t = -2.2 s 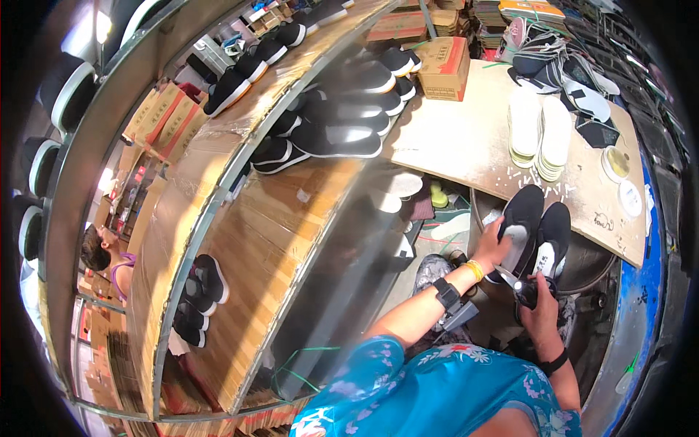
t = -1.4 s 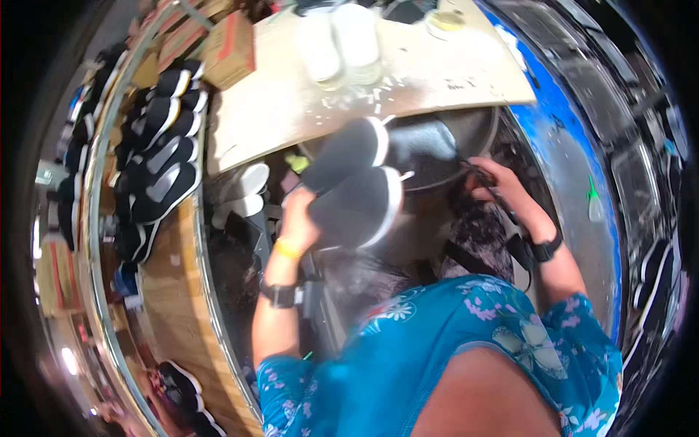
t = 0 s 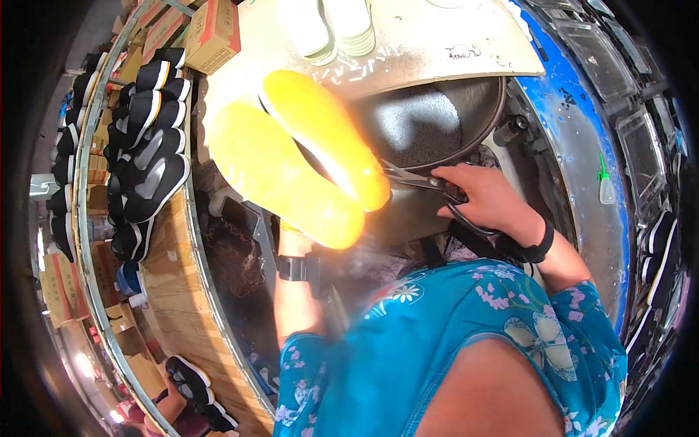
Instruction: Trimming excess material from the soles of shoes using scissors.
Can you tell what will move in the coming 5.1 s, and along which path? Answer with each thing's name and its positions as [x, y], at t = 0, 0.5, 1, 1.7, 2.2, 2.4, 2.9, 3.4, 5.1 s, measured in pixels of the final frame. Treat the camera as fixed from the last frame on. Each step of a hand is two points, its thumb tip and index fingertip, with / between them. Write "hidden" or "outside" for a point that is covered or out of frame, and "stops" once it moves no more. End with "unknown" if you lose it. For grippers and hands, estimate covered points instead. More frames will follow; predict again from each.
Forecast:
black-handled scissors: [439, 186] [411, 203] [416, 196] [454, 109] [450, 103] [454, 101] [465, 93] [473, 92] [646, 247]
pair of black shoes with orange soles: [304, 156] [301, 164] [313, 150] [341, 123] [347, 122] [347, 124] [184, 289] [175, 345] [167, 312]
left hand: [298, 195]/[309, 182] [301, 164]/[325, 142] [297, 148]/[329, 124] [330, 142]/[327, 143] [373, 203]/[357, 152] [373, 186]/[357, 162] [226, 306]/[215, 310] [177, 336]/[170, 342] [394, 153]/[392, 152]
right hand: [444, 211]/[437, 173] [422, 225]/[410, 184] [422, 219]/[416, 185] [461, 132]/[464, 96] [460, 122]/[461, 93] [461, 121]/[462, 91] [472, 108]/[467, 80] [483, 109]/[478, 82] unknown

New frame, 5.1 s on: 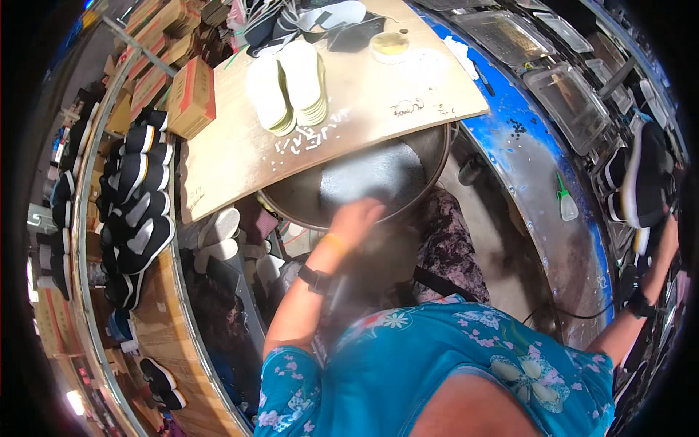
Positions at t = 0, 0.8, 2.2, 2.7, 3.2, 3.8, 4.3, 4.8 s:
black-handled scissors: [642, 238] [340, 232] [404, 218] [406, 232] [384, 237] [379, 238] [370, 249] [416, 213]
pair of black shoes with orange soles: [639, 178] [342, 181] [317, 251] [315, 237] [270, 227] [276, 218] [280, 212] [285, 213]
left hand: [380, 207]/[377, 206] [315, 197]/[283, 187] [288, 272]/[292, 249] [283, 254]/[287, 233] [310, 250]/[313, 239] [326, 240]/[327, 233] [333, 208]/[332, 206] [326, 243]/[324, 242]
right hand: [670, 204]/[680, 187] [357, 246]/[346, 202] [407, 240]/[401, 209] [414, 257]/[406, 224] [390, 260]/[383, 225] [386, 263]/[381, 231] [379, 269]/[373, 242] [406, 226]/[410, 193]

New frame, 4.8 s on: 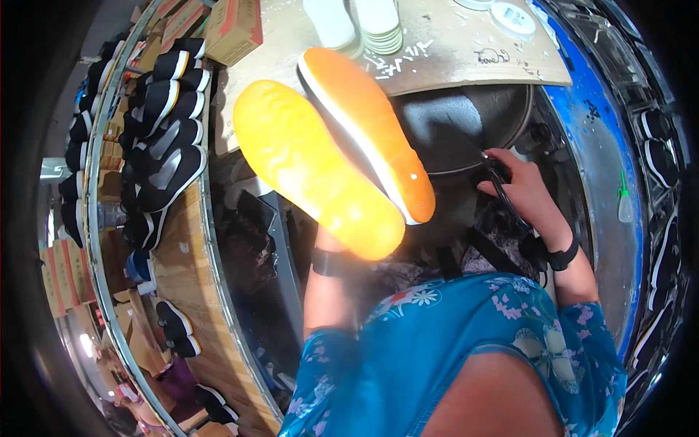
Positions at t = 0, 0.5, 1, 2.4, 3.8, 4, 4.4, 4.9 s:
black-handled scissors: [494, 175] [497, 129] [482, 110] [629, 159] hidden [426, 160] [425, 187] [510, 152]
pair of black shoes with orange soles: [339, 153] [383, 128] [375, 129] hidden [156, 183] stops
pair of black shoes with black soles: [659, 147] [659, 147] [659, 147] [659, 147] hidden [363, 127] [361, 163] [374, 154]
left hand: [390, 192]/[385, 190] [381, 132]/[370, 134] [400, 187]/[381, 176] [434, 168]/[427, 168] [446, 148]/[437, 131] [390, 124]/[405, 117] [369, 139]/[366, 143] [353, 172]/[348, 168]
right hand: [482, 186]/[489, 151] [493, 151]/[498, 119] [490, 129]/[498, 99] [623, 135]/[624, 126] unknown

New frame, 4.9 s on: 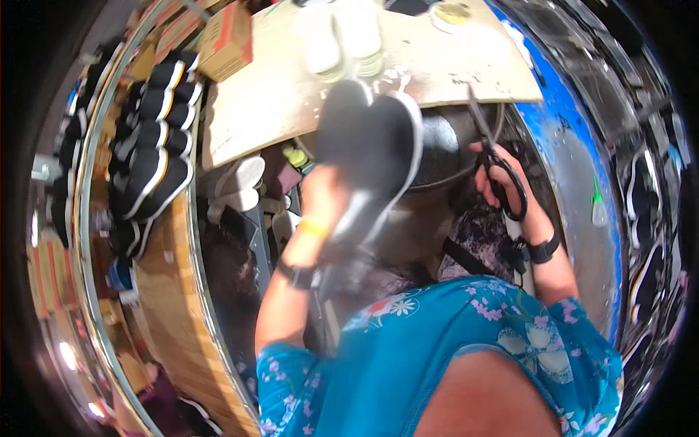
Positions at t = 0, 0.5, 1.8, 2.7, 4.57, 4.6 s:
black-handled scissors: [490, 155] [442, 173] [422, 201] [418, 211] [420, 215] [430, 210]
pair of black shoes with black soles: [369, 158] [342, 207] [306, 177] [327, 168] hidden hidden
left hand: [345, 178]/[340, 175] [315, 232]/[317, 219] [321, 197]/[341, 191] [344, 171]/[364, 163] [299, 221]/[299, 209] [314, 211]/[315, 200]
right hand: [487, 170]/[473, 145] [443, 199]/[436, 160] [427, 226]/[423, 191] [426, 237]/[417, 203] [410, 231]/[399, 196] [416, 226]/[408, 188]

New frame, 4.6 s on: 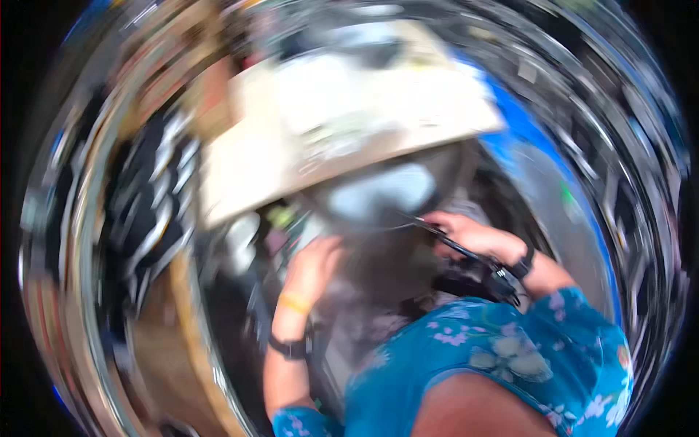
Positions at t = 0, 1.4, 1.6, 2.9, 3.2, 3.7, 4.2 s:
black-handled scissors: [448, 240] hidden [490, 178] [312, 171] [294, 179] [299, 178] [421, 201]
pair of black shoes with black soles: hidden hidden [463, 134] [316, 225] [316, 225] [316, 225] [328, 218]
left hand: [338, 251]/[337, 241] [379, 218]/[373, 221] [373, 193]/[375, 188] [296, 204]/[296, 206] [291, 202]/[292, 203] [273, 239]/[269, 241] [323, 225]/[320, 233]

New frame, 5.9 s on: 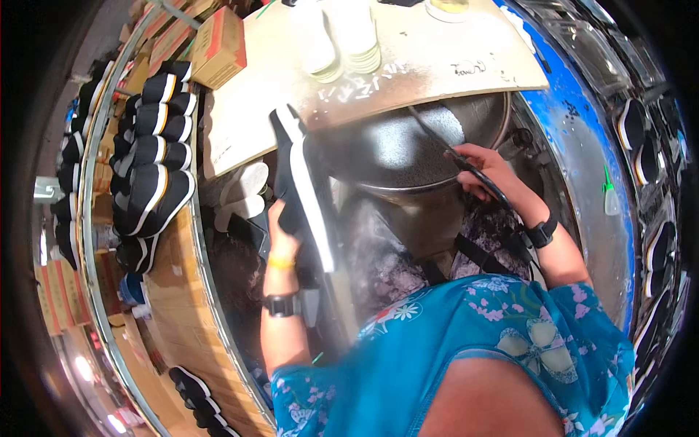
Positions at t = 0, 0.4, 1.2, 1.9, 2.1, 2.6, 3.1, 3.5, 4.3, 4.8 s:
black-handled scissors: [461, 162] [434, 166] [453, 186] [425, 203] [429, 202] [412, 210] [443, 194] [430, 189] [504, 169] [502, 169]
pair of black shoes with black soles: [303, 188] [338, 226] [348, 188] [303, 191] [312, 187] [314, 180] [317, 180] [320, 184] [355, 143] [369, 152]
left hand: [306, 204]/[308, 194] [318, 247]/[324, 228] [325, 207]/[329, 188] [346, 223]/[352, 207] [352, 220]/[359, 205] [358, 208]/[368, 195] [358, 206]/[369, 192] [364, 217]/[377, 201] [348, 150]/[334, 146] [398, 231]/[387, 187]
right hand: [456, 177]/[450, 153] [444, 195]/[429, 151] [459, 212]/[452, 179] [438, 225]/[429, 195] [437, 227]/[430, 194] [428, 232]/[414, 200] [456, 209]/[445, 178] [447, 194]/[431, 170] [490, 184]/[496, 153] [493, 184]/[498, 155]

